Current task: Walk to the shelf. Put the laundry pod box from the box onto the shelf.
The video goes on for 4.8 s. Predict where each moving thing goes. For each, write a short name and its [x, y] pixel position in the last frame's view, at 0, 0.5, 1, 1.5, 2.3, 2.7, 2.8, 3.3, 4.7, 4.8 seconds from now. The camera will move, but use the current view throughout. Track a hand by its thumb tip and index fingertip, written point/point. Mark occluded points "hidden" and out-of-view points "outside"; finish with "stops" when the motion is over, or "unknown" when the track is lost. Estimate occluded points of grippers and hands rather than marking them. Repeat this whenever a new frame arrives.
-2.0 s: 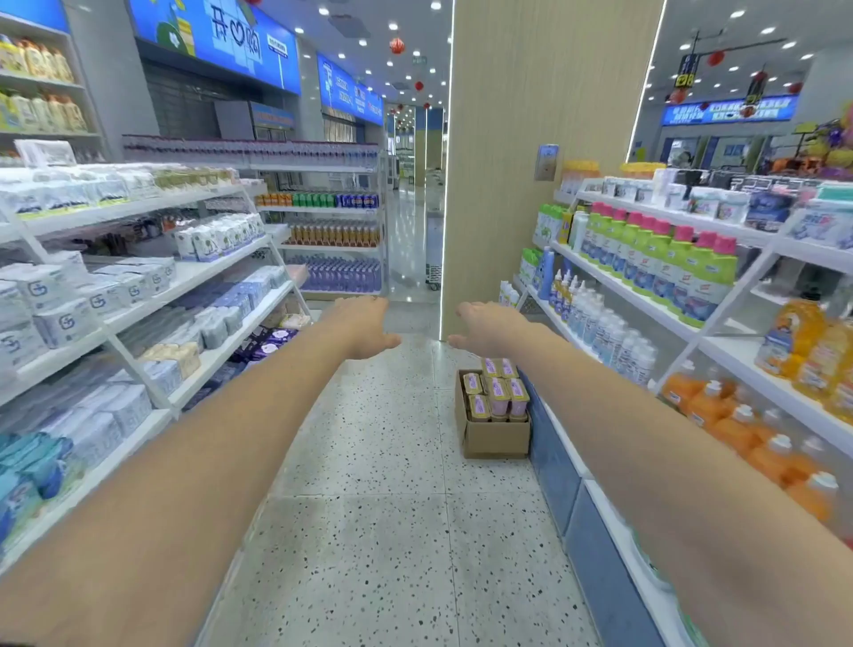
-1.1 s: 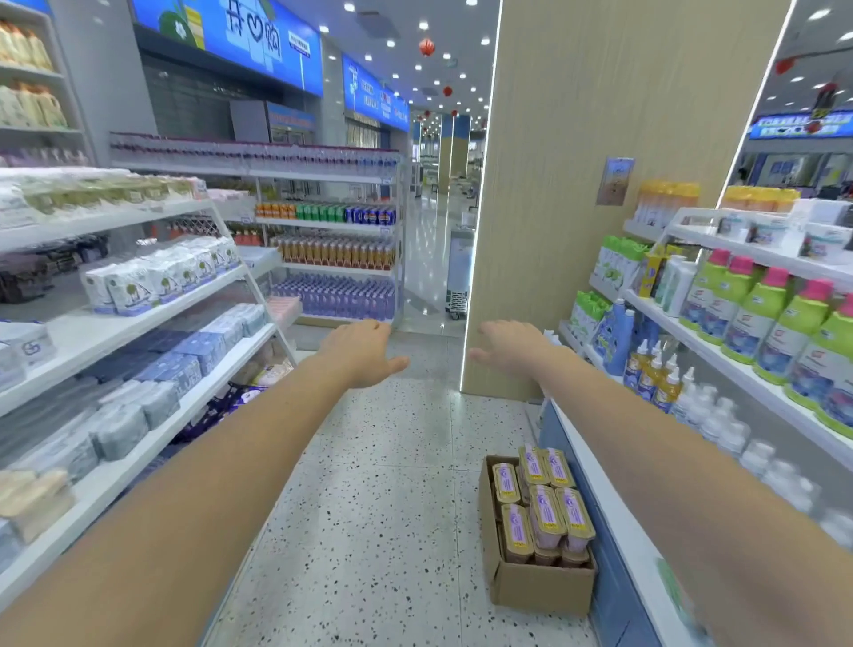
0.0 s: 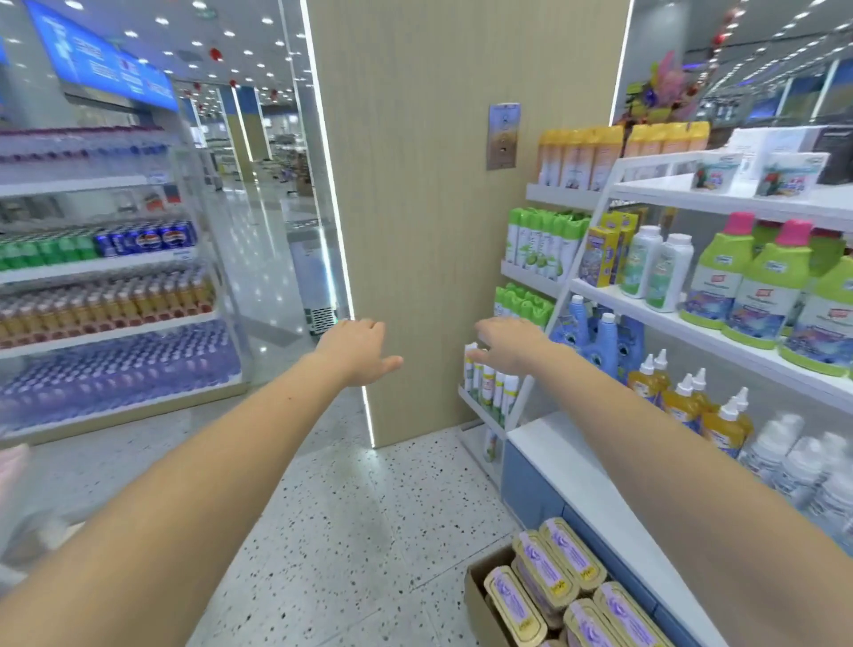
purple laundry pod tub with gold lid: [542, 570] [542, 570] [542, 570] [542, 570] [542, 570] [540, 564] [541, 567] [540, 567] [591, 501] [596, 499]
purple laundry pod tub with gold lid: [593, 630] [593, 630] [593, 630] [593, 630] [593, 630] [600, 646] outside outside [657, 564] [659, 561]
left hand: [402, 357]/[377, 331] [531, 288]/[519, 269] [632, 282]/[634, 260] [635, 338]/[635, 325] [551, 507]/[551, 493] [532, 542]/[528, 534] [532, 544]/[527, 538] [528, 542]/[525, 547] [582, 470]/[577, 474] [588, 468]/[583, 472]
right hand: [468, 349]/[484, 337] [585, 299]/[604, 290] [707, 317]/[751, 306] [714, 399]/[757, 398] [629, 605]/[653, 615] outside outside outside [718, 584]/[718, 604] [719, 578]/[720, 601]

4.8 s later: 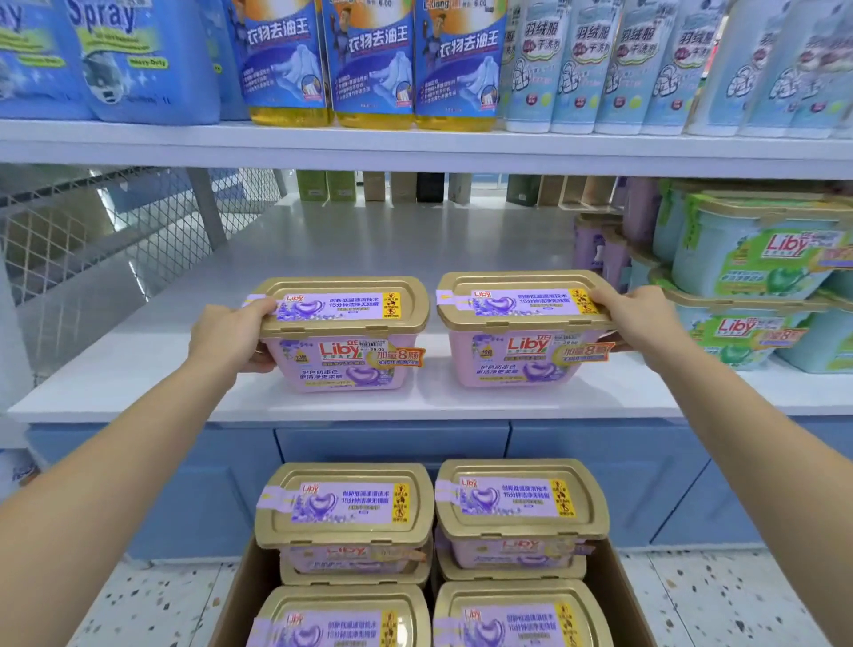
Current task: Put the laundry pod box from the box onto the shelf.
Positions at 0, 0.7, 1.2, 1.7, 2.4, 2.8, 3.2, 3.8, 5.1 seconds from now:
purple laundry pod tub with gold lid: [525, 327] [504, 325] [507, 326] [511, 339] stops
purple laundry pod tub with gold lid: [345, 515] [345, 515] [345, 515] [345, 515] [346, 525] [329, 438] [313, 251] [343, 234] [342, 241]
purple laundry pod tub with gold lid: [521, 511] [521, 511] [521, 511] [521, 511] [521, 517] [545, 434] [568, 255] [523, 239] [529, 246]
left hand: [279, 301]/[274, 324] [284, 291]/[301, 325] [340, 359]/[297, 330] [282, 467]/[239, 436] [279, 506]/[288, 540] [243, 425]/[259, 454] [219, 243]/[234, 273] [272, 199]/[268, 234] [350, 337]/[317, 319]
right hand: [581, 286]/[595, 320] [564, 292]/[558, 327] [518, 355]/[555, 323] [592, 453]/[618, 428] [586, 493]/[590, 538] [624, 403]/[629, 450] [654, 210]/[650, 252] [595, 189]/[605, 221] [522, 350]/[549, 311]

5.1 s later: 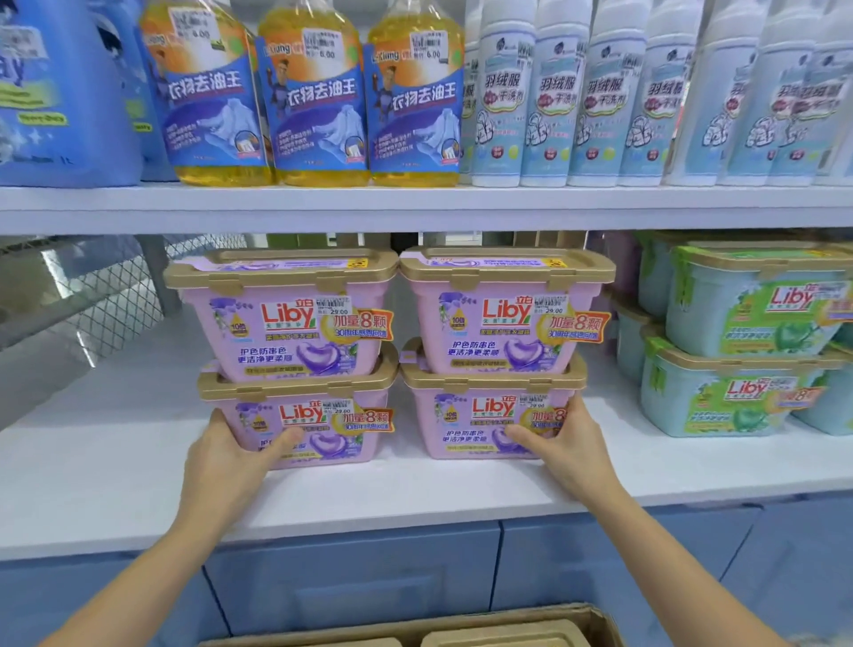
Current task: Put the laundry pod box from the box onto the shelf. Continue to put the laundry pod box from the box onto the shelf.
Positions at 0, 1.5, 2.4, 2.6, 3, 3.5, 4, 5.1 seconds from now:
purple laundry pod tub with gold lid: [301, 420] [412, 336] stops
purple laundry pod tub with gold lid: [490, 414] [542, 336] [544, 324] stops
purple laundry pod tub with gold lid: [284, 312] [410, 264] stops
purple laundry pod tub with gold lid: [507, 310] [556, 263] stops
purple laundry pod tub with gold lid: outside outside outside outside outside outside outside [288, 429]
purple laundry pod tub with gold lid: outside outside outside outside outside outside [549, 639] [493, 417]
left hand: [301, 423]/[262, 402] [402, 358]/[368, 332] outside outside outside outside outside [206, 390]/[212, 429]
right hand: [507, 428]/[535, 378] [569, 354]/[599, 338] outside/[592, 609] outside outside outside [644, 595]/[671, 645] [554, 371]/[566, 404]

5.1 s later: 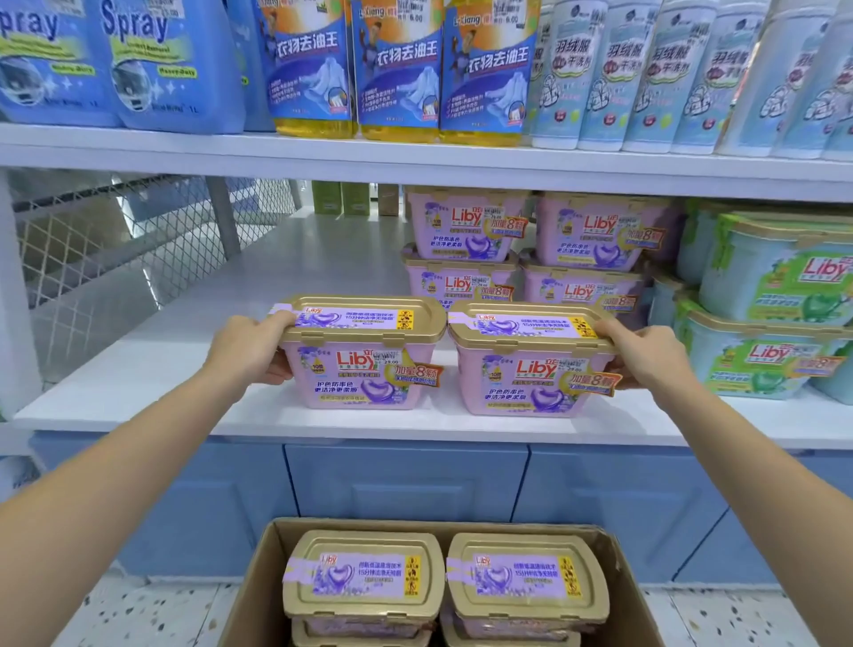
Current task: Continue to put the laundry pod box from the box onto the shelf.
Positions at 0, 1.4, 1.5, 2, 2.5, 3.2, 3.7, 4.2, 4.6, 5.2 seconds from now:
purple laundry pod tub with gold lid: [360, 351] [358, 363] stops
purple laundry pod tub with gold lid: [532, 358] [536, 373] stops
purple laundry pod tub with gold lid: [364, 580] [357, 573] [358, 573] [356, 560] [346, 443] [332, 271] [356, 267] [350, 266] [349, 268] [349, 273]
purple laundry pod tub with gold lid: [526, 583] [524, 583] [525, 583] [538, 583] [576, 498] [583, 262] [550, 270] [553, 263] [555, 269] [556, 272]
left hand: [295, 314]/[297, 347] [310, 582]/[311, 616] [308, 584]/[313, 615] [296, 568]/[307, 607] [250, 459]/[272, 494] [216, 231]/[234, 284] [265, 212]/[272, 264] [304, 254]/[291, 245] [326, 292]/[311, 269] [333, 360]/[295, 316]
right hand: [590, 321]/[597, 352] [582, 589]/[577, 629] [582, 591]/[576, 637] [604, 590]/[599, 639] [667, 473]/[676, 537] [688, 217]/[663, 279] [626, 212]/[627, 275] [624, 217]/[627, 282] [579, 316]/[595, 296] [570, 356]/[620, 316]

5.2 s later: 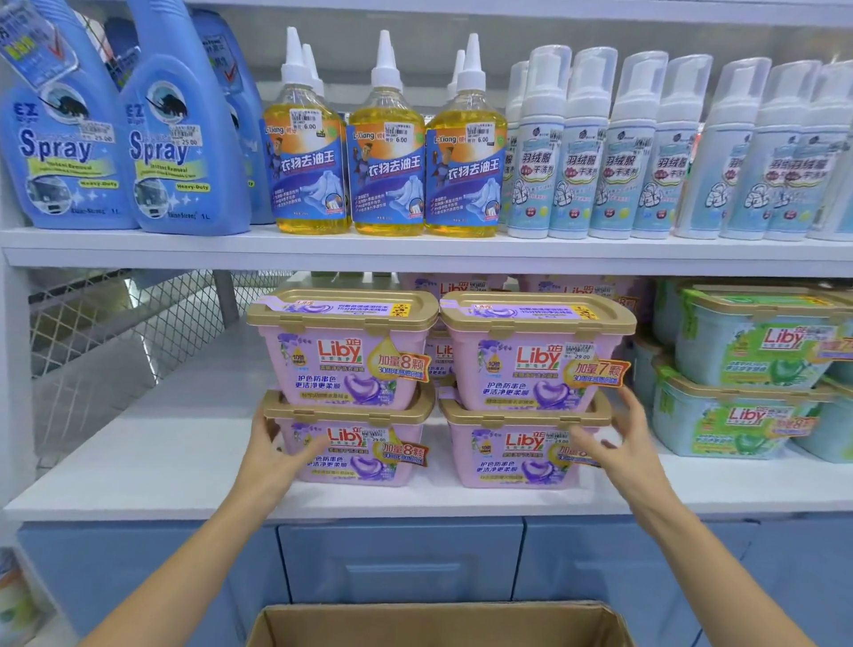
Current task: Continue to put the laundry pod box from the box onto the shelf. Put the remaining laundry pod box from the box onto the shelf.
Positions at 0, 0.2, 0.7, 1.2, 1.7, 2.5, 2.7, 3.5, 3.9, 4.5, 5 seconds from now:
purple laundry pod tub with gold lid: [349, 446] [350, 445] [334, 437] [246, 416] [208, 390] [224, 362] [227, 360] [216, 355] stops
purple laundry pod tub with gold lid: [524, 450] [524, 449] [502, 438] [396, 417] [336, 390] [331, 360] [333, 359] stops
purple laundry pod tub with gold lid: [344, 347] [343, 347] [323, 342] [231, 328] [189, 312] [206, 296] [209, 295] [202, 293] stops
purple laundry pod tub with gold lid: [536, 351] [536, 350] [511, 344] [401, 330] [338, 312] [332, 297] [335, 297] [328, 295] stops
left hand: [328, 437]/[291, 393] [349, 464]/[315, 427] [329, 453]/[293, 429] [235, 433]/[217, 417] [193, 405]/[182, 394] [208, 375]/[196, 368] [212, 374]/[197, 367] [201, 397]/[182, 381] [223, 565]/[211, 505] outside outside
right hand: [555, 429]/[601, 385] [536, 471]/[561, 428] [510, 452]/[531, 441] [412, 430]/[432, 416] [352, 399]/[372, 390] [351, 373]/[365, 362] [355, 373]/[367, 366] [385, 418]/[407, 387] [498, 547]/[527, 491] outside outside

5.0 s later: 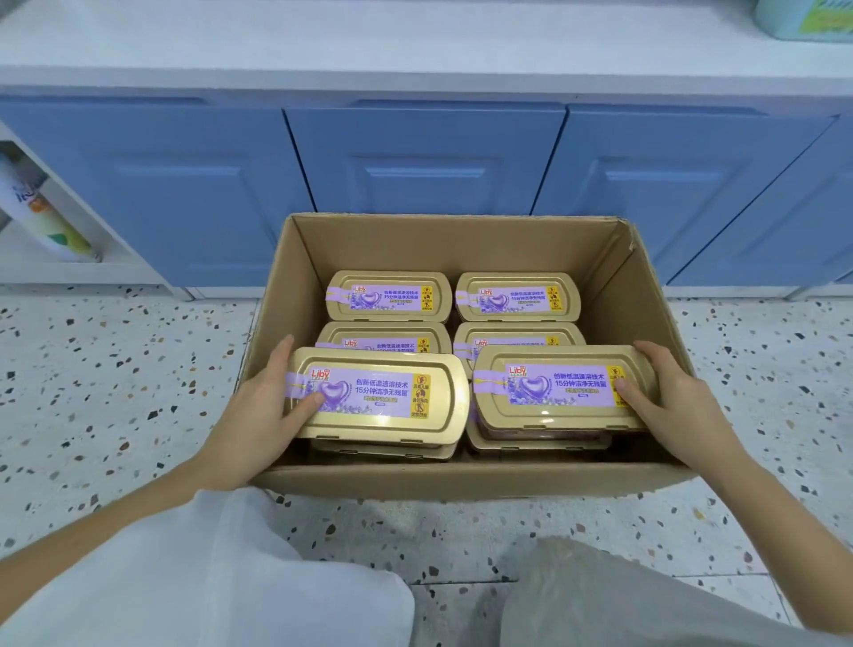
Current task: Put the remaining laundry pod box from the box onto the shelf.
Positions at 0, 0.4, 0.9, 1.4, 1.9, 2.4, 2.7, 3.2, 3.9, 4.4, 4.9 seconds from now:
purple laundry pod tub with gold lid: [377, 398] [378, 397] [372, 367] [310, 100] outside outside outside stops
purple laundry pod tub with gold lid: [564, 390] [563, 389] [567, 380] [628, 82] outside outside stops
purple laundry pod tub with gold lid: [384, 339] [384, 339] [384, 339] [384, 339] [384, 339] [384, 339] [384, 339] [384, 339] [386, 359] [390, 358] [407, 323]
purple laundry pod tub with gold lid: [518, 336] [518, 336] [518, 336] [518, 336] [518, 336] [518, 336] [518, 336] [518, 336] [520, 354] [526, 352] [566, 273]
left hand: [324, 389]/[294, 334] [321, 381]/[323, 392] [298, 330]/[307, 355] [181, 30]/[208, 89] outside outside outside [293, 188]/[303, 193] [348, 338]/[333, 353] [341, 338]/[334, 354] [350, 275]/[331, 300]
right hand: [615, 381]/[632, 347] [619, 372]/[642, 402] [638, 334]/[650, 365] outside/[734, 65] outside outside outside [590, 196]/[597, 199] [563, 346]/[580, 349] [570, 343]/[575, 368] [650, 259]/[669, 300]

